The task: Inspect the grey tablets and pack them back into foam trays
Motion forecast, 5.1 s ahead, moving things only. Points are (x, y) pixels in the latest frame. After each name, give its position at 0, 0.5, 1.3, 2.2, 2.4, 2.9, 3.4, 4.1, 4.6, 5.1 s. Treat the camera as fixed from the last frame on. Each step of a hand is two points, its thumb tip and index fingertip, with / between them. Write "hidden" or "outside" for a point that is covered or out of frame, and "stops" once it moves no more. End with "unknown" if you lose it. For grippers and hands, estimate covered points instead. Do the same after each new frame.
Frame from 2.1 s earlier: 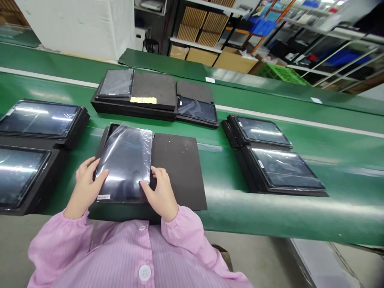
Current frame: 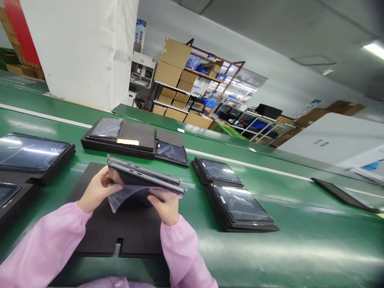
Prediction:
grey tablet: (144, 184) (141, 171) (153, 168) (159, 160) (158, 158) (157, 160) (160, 170) (155, 182) (154, 186) (138, 182)
grey tablet: (146, 173) (148, 168) (161, 167) (170, 159) (170, 157) (169, 159) (171, 169) (166, 180) (164, 182) (144, 182)
right hand: (147, 191)/(150, 190) (138, 187)/(147, 180) (159, 179)/(159, 172) (172, 177)/(170, 165) (173, 175)/(170, 163) (173, 177)/(167, 166) (169, 178)/(169, 171) (157, 188)/(162, 173) (152, 192)/(160, 173) (131, 230)/(140, 179)

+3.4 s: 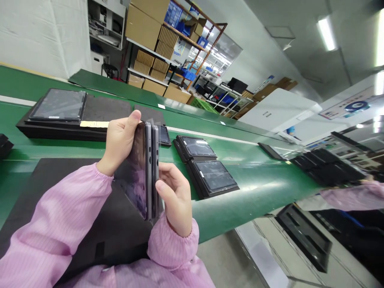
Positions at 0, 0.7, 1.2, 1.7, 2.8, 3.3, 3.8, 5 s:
grey tablet: (139, 170) (134, 192) (133, 195) (110, 188) (124, 176) (132, 187) (130, 175) (117, 170)
grey tablet: (155, 170) (146, 189) (145, 191) (119, 185) (133, 174) (144, 178) (139, 173) (125, 169)
left hand: (139, 108)/(134, 139) (151, 117)/(148, 147) (139, 120)/(143, 145) unknown
right hand: (153, 180)/(152, 168) (137, 197)/(143, 175) (130, 206)/(140, 175) (107, 250)/(113, 184) (119, 210)/(125, 171) (123, 210)/(123, 174) (122, 209)/(117, 174) (119, 243)/(120, 175)

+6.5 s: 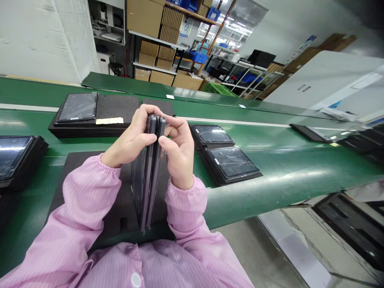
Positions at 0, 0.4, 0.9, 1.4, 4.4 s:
grey tablet: (144, 172) (110, 175) hidden hidden (92, 181)
grey tablet: (155, 173) (118, 181) (117, 163) (114, 160) (113, 191)
left hand: (153, 136)/(159, 117) (116, 148)/(128, 129) (110, 192)/(112, 173) (110, 191)/(111, 174) (71, 225)/(73, 211)
right hand: (159, 133)/(163, 119) (137, 155)/(134, 150) (140, 159)/(143, 157) (90, 213)/(92, 218) (72, 237)/(75, 243)

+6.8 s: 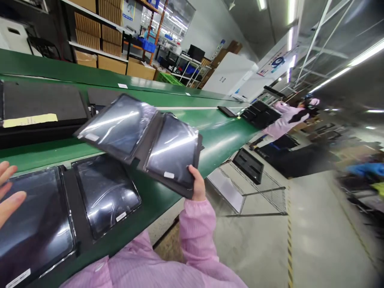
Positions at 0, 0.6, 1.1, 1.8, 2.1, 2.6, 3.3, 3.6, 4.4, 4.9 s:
grey tablet: (117, 125) (169, 118) stops
grey tablet: (173, 150) (189, 140) stops
black foam tray: (146, 142) (179, 131) stops
grey tablet: (33, 224) (33, 224) (27, 228) (26, 227) (32, 227) (28, 225) (21, 223) stops
grey tablet: (107, 192) (107, 192) (110, 188) (98, 183) (99, 188) (107, 186) (115, 184) (113, 185) (106, 185) (106, 185)
clear plastic film: (33, 224) (33, 224) (31, 227) (37, 220) outside outside (21, 223) stops
right hand: (187, 165)/(183, 167) (193, 142)/(192, 143) (174, 141)/(177, 143) (32, 207)/(33, 211) unknown

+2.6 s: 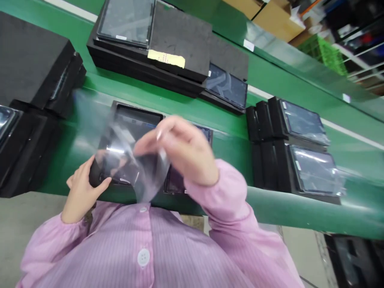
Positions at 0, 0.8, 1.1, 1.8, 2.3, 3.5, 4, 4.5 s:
grey tablet: (134, 149) (133, 145) (133, 145) (133, 145) (133, 145) (133, 145) (133, 145) (148, 137)
grey tablet: (187, 157) (186, 157) (186, 157) (191, 157) (191, 157) (193, 160) (151, 152) (135, 153)
clear plastic film: (123, 148) (133, 145) (133, 145) (133, 145) (133, 145) (133, 145) hidden hidden
right hand: (157, 144)/(155, 142) (207, 132)/(203, 128) (202, 131)/(198, 126) (218, 167)/(210, 161) (221, 179)/(214, 164) (199, 174)/(206, 165) (164, 168)/(171, 155) (147, 167)/(154, 152)

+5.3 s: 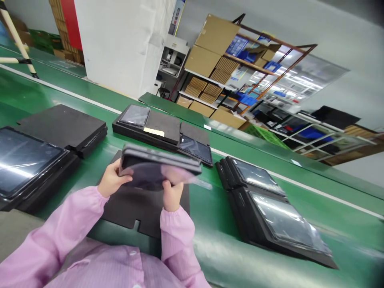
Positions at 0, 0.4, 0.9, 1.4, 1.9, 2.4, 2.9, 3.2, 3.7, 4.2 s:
grey tablet: (161, 157) (153, 171) (167, 176) (166, 181) (165, 173) (168, 173) (168, 171) (151, 163) (158, 156) (162, 160)
grey tablet: (158, 170) (150, 180) (161, 174) (163, 177) (163, 170) (165, 171) (164, 169) (149, 161) (155, 155) (159, 158)
left hand: (136, 176)/(129, 172) (118, 168)/(122, 162) (165, 136)/(166, 147) (172, 139)/(172, 151) (170, 133)/(170, 145) (167, 137)/(170, 144) unknown
right hand: (161, 176)/(158, 178) (154, 185)/(159, 184) (152, 205)/(164, 166) (170, 178)/(172, 168) (169, 179)/(170, 168) (167, 180)/(170, 162) (159, 202)/(162, 166) (143, 208)/(148, 170) (151, 201)/(152, 165) (146, 195)/(154, 181)

